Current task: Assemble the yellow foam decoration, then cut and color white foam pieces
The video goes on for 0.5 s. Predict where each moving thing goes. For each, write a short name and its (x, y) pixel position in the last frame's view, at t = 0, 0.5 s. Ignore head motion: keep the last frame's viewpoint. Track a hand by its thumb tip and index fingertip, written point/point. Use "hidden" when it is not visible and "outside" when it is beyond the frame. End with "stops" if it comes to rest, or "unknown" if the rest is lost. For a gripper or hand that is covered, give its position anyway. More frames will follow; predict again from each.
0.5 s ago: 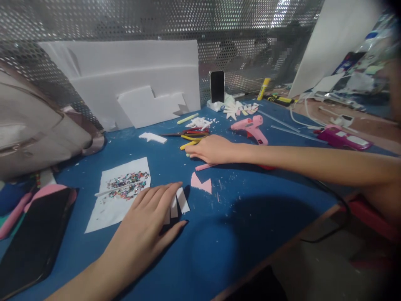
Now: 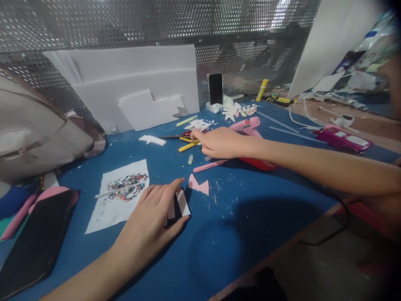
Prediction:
white foam strip: (183, 202) (191, 215)
left hand: (183, 211)/(185, 183) (196, 228)/(191, 201)
right hand: (204, 147)/(195, 139) (222, 180)/(219, 203)

